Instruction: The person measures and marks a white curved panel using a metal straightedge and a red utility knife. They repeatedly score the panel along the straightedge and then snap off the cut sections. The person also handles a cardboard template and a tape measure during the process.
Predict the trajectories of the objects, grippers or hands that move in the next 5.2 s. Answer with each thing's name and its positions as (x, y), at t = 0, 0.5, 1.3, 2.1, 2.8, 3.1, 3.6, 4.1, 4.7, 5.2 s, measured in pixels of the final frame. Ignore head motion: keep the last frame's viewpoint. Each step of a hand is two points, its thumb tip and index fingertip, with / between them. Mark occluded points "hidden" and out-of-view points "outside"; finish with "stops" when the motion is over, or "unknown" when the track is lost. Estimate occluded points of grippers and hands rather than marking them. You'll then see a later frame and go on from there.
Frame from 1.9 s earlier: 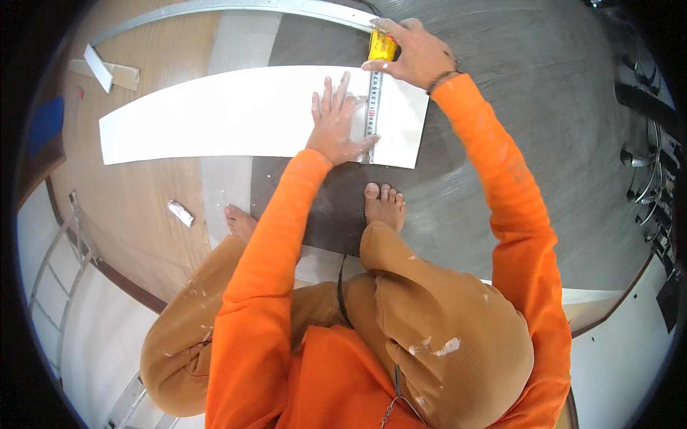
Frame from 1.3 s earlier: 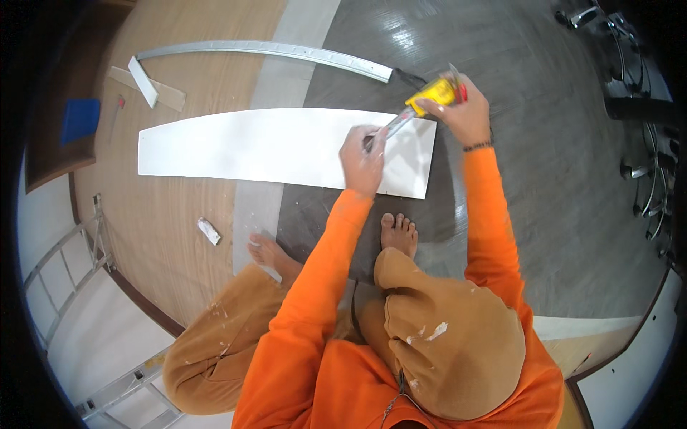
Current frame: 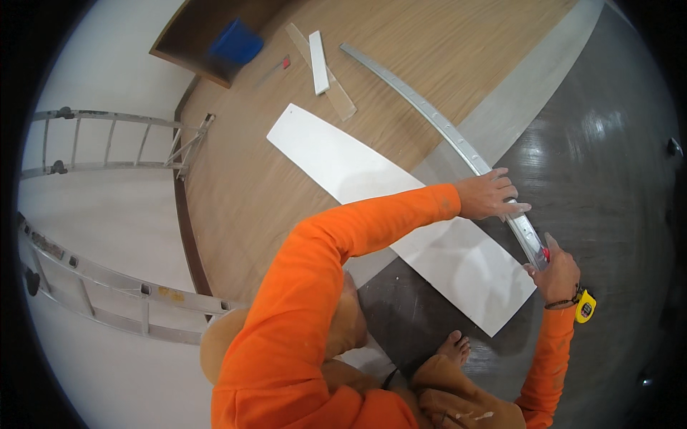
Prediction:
long metal straightedge: (449, 132) (453, 175) (372, 229) (371, 194) (374, 197) (346, 185) (352, 173) (356, 165) (398, 170) (351, 159)
red utility knife: (545, 254) (541, 339) (492, 335) (499, 322) (498, 312) (506, 305) (508, 308) (506, 317) (502, 306) (512, 320)
left hand: (500, 208)/(527, 209) (451, 185)/(468, 171) (383, 238)/(396, 224) (385, 217)/(403, 210) (316, 230)/(335, 218) (325, 197)/(335, 176) (349, 179)/(345, 158) (350, 173)/(347, 154) (303, 139)/(284, 136) (327, 156)/(321, 132)
right hand: (531, 272)/(550, 238) (521, 336)/(543, 315) (488, 337)/(493, 313) (498, 324)/(499, 297) (490, 315)/(496, 292) (492, 312)/(503, 286) (499, 312)/(510, 289) (499, 313)/(510, 295) (494, 303)/(507, 288) (506, 317)/(518, 300)

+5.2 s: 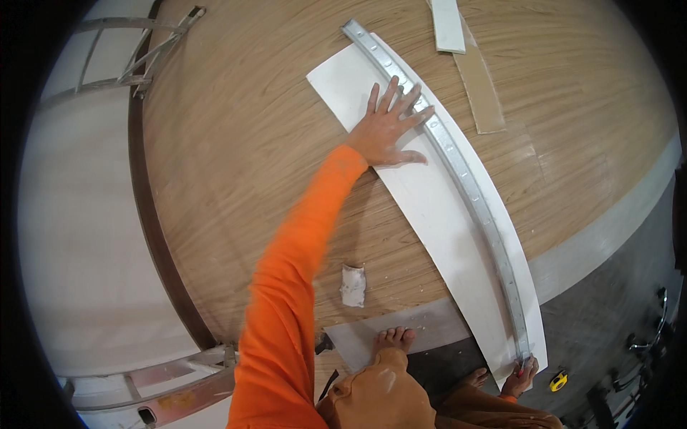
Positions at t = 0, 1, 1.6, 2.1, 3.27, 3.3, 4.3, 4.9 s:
long metal straightedge: (468, 184) (455, 198) (457, 211) (455, 217) (484, 312) (485, 312) (490, 310) (490, 299)
red utility knife: (522, 369) (520, 368) (514, 372) (514, 370) (518, 389) stops
left hand: (425, 155)/(429, 111) (402, 140)/(418, 115) (416, 165)/(418, 116) (410, 162)/(411, 114) (406, 108)/(379, 79) (406, 109)/(380, 79) (408, 105)/(385, 76) (396, 104)/(368, 71)
right hand: (517, 364)/(531, 355) (518, 366)/(531, 355) (519, 369)/(530, 354) (517, 366)/(529, 351) (513, 379)/(530, 376) stops

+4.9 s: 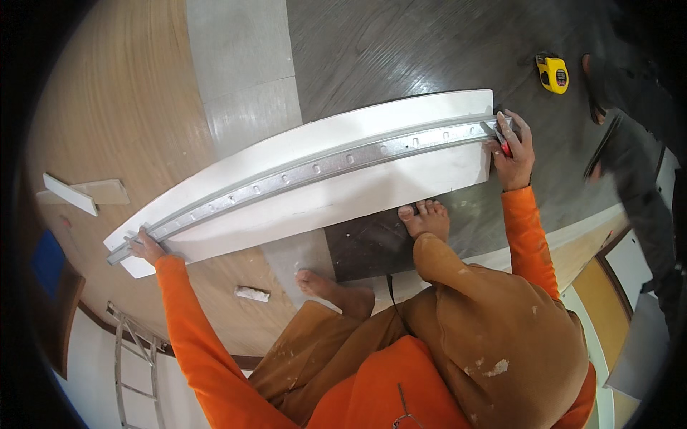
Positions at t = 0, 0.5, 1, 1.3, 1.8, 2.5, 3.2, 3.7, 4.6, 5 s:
long metal straightedge: (297, 175) (281, 179) (225, 192) (224, 193) (222, 193) (226, 191) (282, 175) (319, 170) (233, 189) (233, 185)
red utility knife: (502, 145) (504, 138) (516, 139) (521, 135) (521, 136) (521, 135) (505, 139) (498, 147) (512, 136) (396, 70)
left hand: (140, 228)/(127, 238) (147, 224)/(136, 233) (153, 217)/(131, 231) (154, 219)/(132, 232) (152, 219)/(131, 232) (153, 217)/(132, 229) (147, 224)/(139, 232) (145, 226)/(135, 240) (157, 223)/(148, 232) (162, 221)/(148, 226)
right hand: (494, 142)/(497, 114) (496, 138)/(498, 110) (502, 128)/(509, 108) (509, 126)/(515, 107) (509, 127)/(514, 108) (509, 127)/(515, 108) (493, 138)/(501, 109) (481, 145)/(495, 116) (503, 134)/(506, 109) (382, 76)/(363, 44)

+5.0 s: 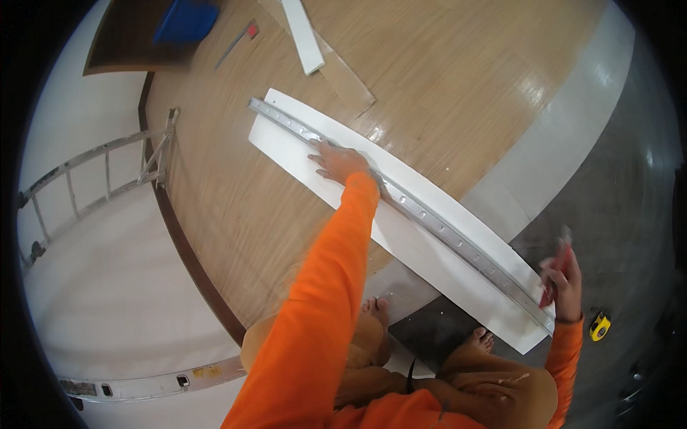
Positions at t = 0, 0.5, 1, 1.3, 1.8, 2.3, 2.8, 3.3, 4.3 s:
long metal straightedge: (410, 206) (390, 185) hidden hidden hidden (383, 194) (381, 186) (377, 184) (385, 186)
red utility knife: (558, 268) (313, 96) (273, 100) (271, 101) (270, 100) (285, 110) (294, 113) (322, 130) (308, 128)
right hand: (553, 266)/(558, 241) (320, 111)/(317, 99) (281, 112)/(280, 100) (281, 112)/(277, 103) (281, 111)/(274, 102) (297, 122)/(286, 113) (304, 123)/(293, 113) (329, 148)/(318, 129) (317, 145)/(315, 133)

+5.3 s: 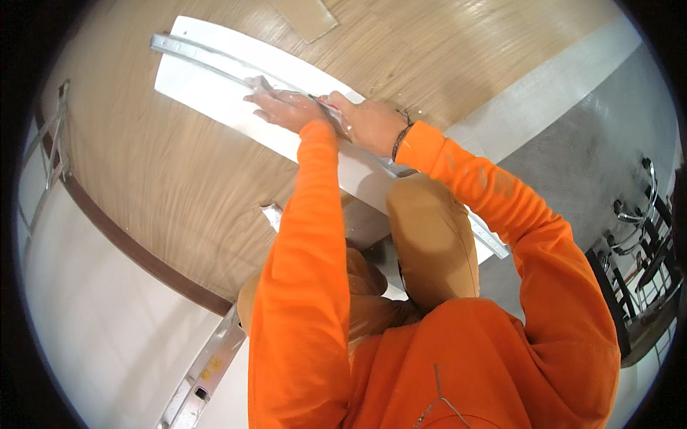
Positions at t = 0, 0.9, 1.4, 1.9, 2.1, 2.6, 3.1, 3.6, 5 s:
long metal straightedge: (338, 123) (345, 131) (353, 139) (351, 142) (358, 145) (360, 149) (361, 149) (371, 156) (364, 152)
red utility knife: (326, 105) (356, 119) (400, 153) (400, 153) (399, 154) (409, 162) (420, 173) (457, 205) (493, 239)
left hand: (279, 99)/(257, 81) (277, 81)/(260, 78) (278, 81)/(255, 78) (280, 81)/(251, 76) (277, 84)/(261, 82) (269, 84)/(254, 76) (270, 87)/(255, 80) (271, 80)/(254, 75) (266, 80)/(235, 81)
right hand: (345, 124)/(331, 103) (359, 123)/(372, 135) (405, 158)/(403, 156) (407, 158)/(407, 159) (407, 160)/(407, 161) (417, 166)/(412, 168) (431, 179)/(423, 178) (463, 209)/(459, 209) (491, 238)/(496, 251)

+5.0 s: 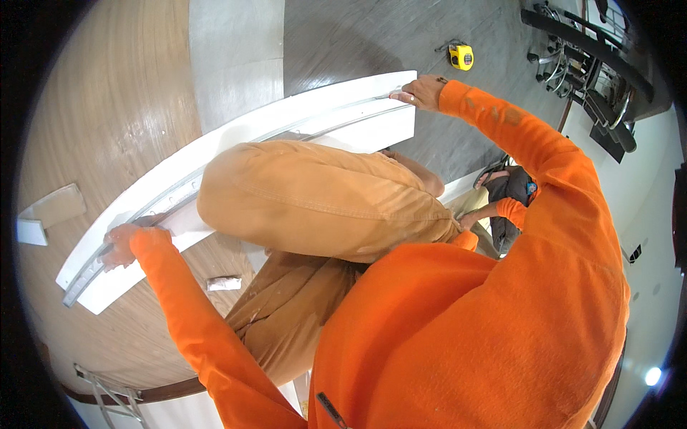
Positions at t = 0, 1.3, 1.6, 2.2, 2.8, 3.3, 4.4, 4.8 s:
long metal straightedge: (213, 172) (205, 176) (207, 174) (166, 204) (111, 247) (116, 238) (163, 199) (169, 195)
red utility knife: (397, 95) (400, 96) (375, 99) (133, 160) (68, 280) hidden (155, 193) (156, 194)
left hand: (107, 243)/(104, 260) (104, 239)/(101, 256) (104, 237)/(101, 256) (122, 239)/(114, 257) (122, 217)/(113, 232) (119, 216)/(114, 233) (118, 226)/(111, 246) (109, 230)/(106, 247)
right hand: (391, 98)/(416, 100) (395, 101)/(410, 108) (371, 101)/(393, 104) (149, 160)/(132, 155) (77, 273)/(69, 272) (81, 269)/(74, 270) (187, 188)/(160, 188) (191, 187)/(161, 189)

